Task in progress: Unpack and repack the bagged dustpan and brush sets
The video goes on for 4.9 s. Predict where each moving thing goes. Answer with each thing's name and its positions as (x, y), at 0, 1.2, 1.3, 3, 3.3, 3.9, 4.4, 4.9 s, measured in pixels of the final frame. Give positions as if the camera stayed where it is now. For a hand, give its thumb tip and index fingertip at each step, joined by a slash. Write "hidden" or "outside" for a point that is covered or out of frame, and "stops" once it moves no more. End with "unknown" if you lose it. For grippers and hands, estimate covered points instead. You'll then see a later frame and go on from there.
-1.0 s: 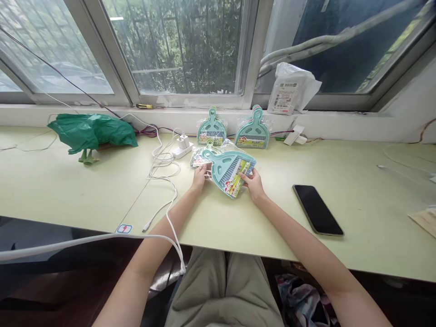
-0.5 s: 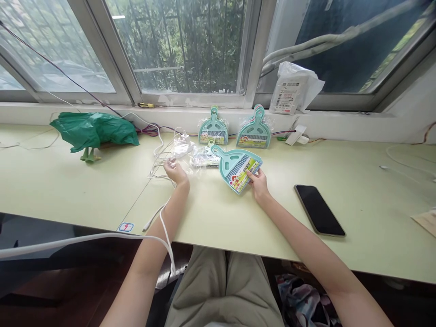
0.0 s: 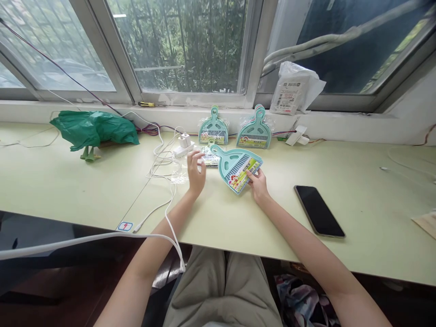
light teal dustpan: (238, 169) (233, 177) (233, 177) (234, 184) (231, 186) stops
small teal brush with blue bristles: (235, 166) (231, 178) (231, 178) hidden (263, 189) stops
colorful paper label strip: (245, 174) (287, 172) (295, 177) stops
left hand: (204, 162)/(205, 156) (218, 167)/(223, 170) (220, 169)/(224, 172) (218, 172)/(221, 177) (216, 173)/(218, 176) (213, 173)/(217, 173) stops
right hand: (246, 170)/(250, 167) (287, 170)/(282, 169) (281, 171)/(284, 168) unknown

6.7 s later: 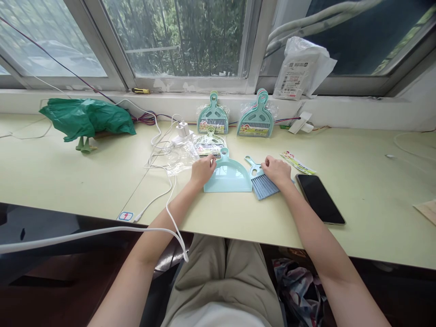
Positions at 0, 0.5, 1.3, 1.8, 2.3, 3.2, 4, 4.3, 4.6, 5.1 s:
light teal dustpan: (228, 176) (228, 176) (228, 176) (228, 176) (228, 176) (235, 175) (250, 181) stops
small teal brush with blue bristles: (262, 180) (262, 180) (262, 180) (259, 180) (259, 180) (252, 179) (248, 180) (249, 181) stops
left hand: (213, 161)/(215, 161) (212, 160)/(214, 161) (213, 163)/(214, 165) (213, 163)/(214, 165) (214, 163)/(213, 166) (224, 170)/(220, 174) (235, 179)/(232, 181) (227, 174)/(233, 174) stops
right hand: (265, 164)/(266, 166) (265, 164)/(266, 166) (267, 164)/(265, 164) (263, 164)/(260, 165) (256, 168)/(259, 168) (249, 168)/(252, 167) (240, 172)/(242, 171) (244, 170)/(241, 171) stops

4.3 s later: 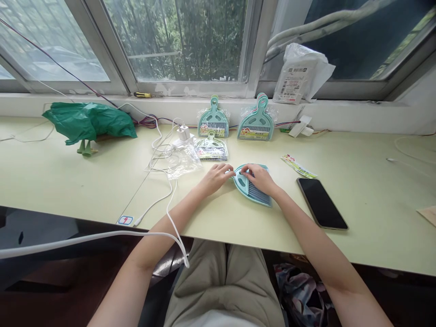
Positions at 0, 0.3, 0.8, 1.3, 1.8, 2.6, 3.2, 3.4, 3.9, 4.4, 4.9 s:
light teal dustpan: (252, 184) (250, 187) (252, 187) (253, 187) (253, 186) (255, 186) (247, 183) (248, 180) (236, 176) (230, 168) (227, 167)
small teal brush with blue bristles: (250, 184) (248, 187) (250, 187) (251, 187) (251, 186) (253, 186) (246, 181) (246, 179) (235, 176) (228, 168) (226, 166)
left hand: (227, 177)/(234, 177) (224, 177)/(232, 175) (225, 178)/(233, 176) (225, 178)/(233, 176) (224, 179)/(233, 177) (225, 181)/(233, 180) (228, 168)/(229, 155) (237, 173)/(236, 158) (232, 174)/(227, 167) (226, 170)/(222, 166) (223, 169)/(218, 165)
right hand: (245, 173)/(242, 174) (244, 174)/(240, 176) (244, 173)/(241, 175) (243, 177)/(241, 176) (241, 180)/(242, 180) (243, 182)/(244, 182) (241, 172)/(244, 170) (243, 168)/(246, 167) (250, 167)/(248, 164) (266, 168)/(268, 163) (272, 166)/(281, 160)

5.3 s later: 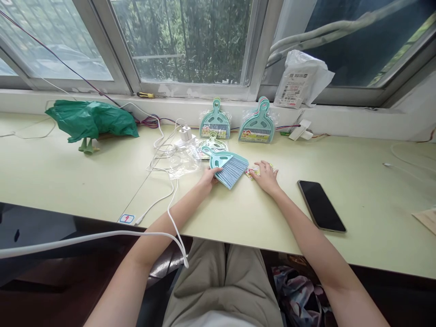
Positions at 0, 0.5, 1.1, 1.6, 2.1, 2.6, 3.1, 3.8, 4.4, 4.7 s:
colorful paper label strip: (258, 172) (257, 168) (238, 171) (239, 171) (240, 167) stops
left hand: (223, 169)/(218, 166) (223, 170)/(219, 166) (228, 168)/(225, 164) (230, 173)/(224, 164) (229, 170)/(225, 162) (230, 171)/(225, 163) (230, 172)/(226, 164) (227, 166)/(226, 161) (196, 162)/(192, 147) (205, 164)/(197, 155)
right hand: (252, 170)/(255, 166) (255, 164)/(253, 169) (232, 175)/(234, 162) (235, 173)/(239, 159) (240, 169)/(239, 166) (240, 169)/(239, 166) stops

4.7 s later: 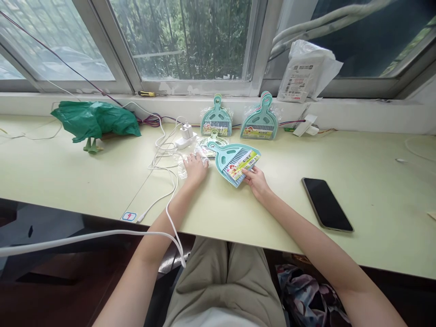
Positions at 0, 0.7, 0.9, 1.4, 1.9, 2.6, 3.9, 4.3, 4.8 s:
light teal dustpan: (236, 162) (237, 161) (237, 161) (237, 162) (240, 163) (238, 162) (240, 154) stops
small teal brush with blue bristles: (233, 159) (234, 159) (235, 158) (234, 159) (236, 161) (234, 160) (237, 152) stops
clear plastic packaging bag: (191, 162) (201, 158) (201, 160) (200, 155) (197, 150) (207, 150) (228, 143) (231, 144) (235, 146)
left hand: (206, 162)/(198, 153) (221, 166)/(210, 147) (222, 169)/(219, 159) (209, 168)/(216, 164) (205, 165)/(208, 152) (207, 165)/(215, 149) (228, 161)/(230, 157) (231, 165)/(234, 161) (236, 171)/(243, 167)

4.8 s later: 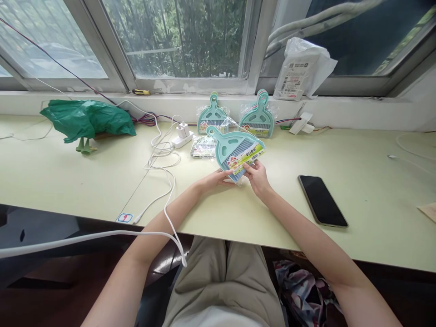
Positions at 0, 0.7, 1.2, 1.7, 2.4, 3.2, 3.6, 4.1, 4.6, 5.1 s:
light teal dustpan: (237, 153) (237, 151) (235, 150) (237, 151) (237, 151) (238, 151) (229, 149) (232, 152) (232, 153) (235, 155)
small teal brush with blue bristles: (235, 150) (235, 149) (233, 147) (235, 148) (235, 148) (236, 148) (227, 145) (230, 148) (230, 149) (233, 153)
colorful paper label strip: (245, 158) (245, 157) (242, 157) (245, 158) (243, 159) (244, 159) (235, 156) (236, 159) (235, 160) (238, 165)
clear plastic packaging bag: (232, 144) (234, 144) (236, 148) (238, 152) (239, 153) (240, 153) (232, 153) (234, 155) (233, 154) (236, 157)
left hand: (234, 170)/(240, 166) (233, 170)/(240, 165) (236, 175)/(241, 165) (232, 168)/(235, 161) (230, 170)/(232, 162) (230, 171)/(232, 163) (220, 165)/(225, 159) (219, 166)/(224, 160) (218, 167)/(226, 162) (222, 171)/(231, 169)
right hand: (243, 162)/(245, 158) (243, 162)/(245, 158) (241, 164)/(243, 158) (243, 163)/(246, 156) (242, 163)/(245, 158) (247, 159)/(246, 158) (264, 155)/(259, 152) (255, 158)/(257, 144) (257, 157)/(251, 154) (257, 157)/(254, 157)

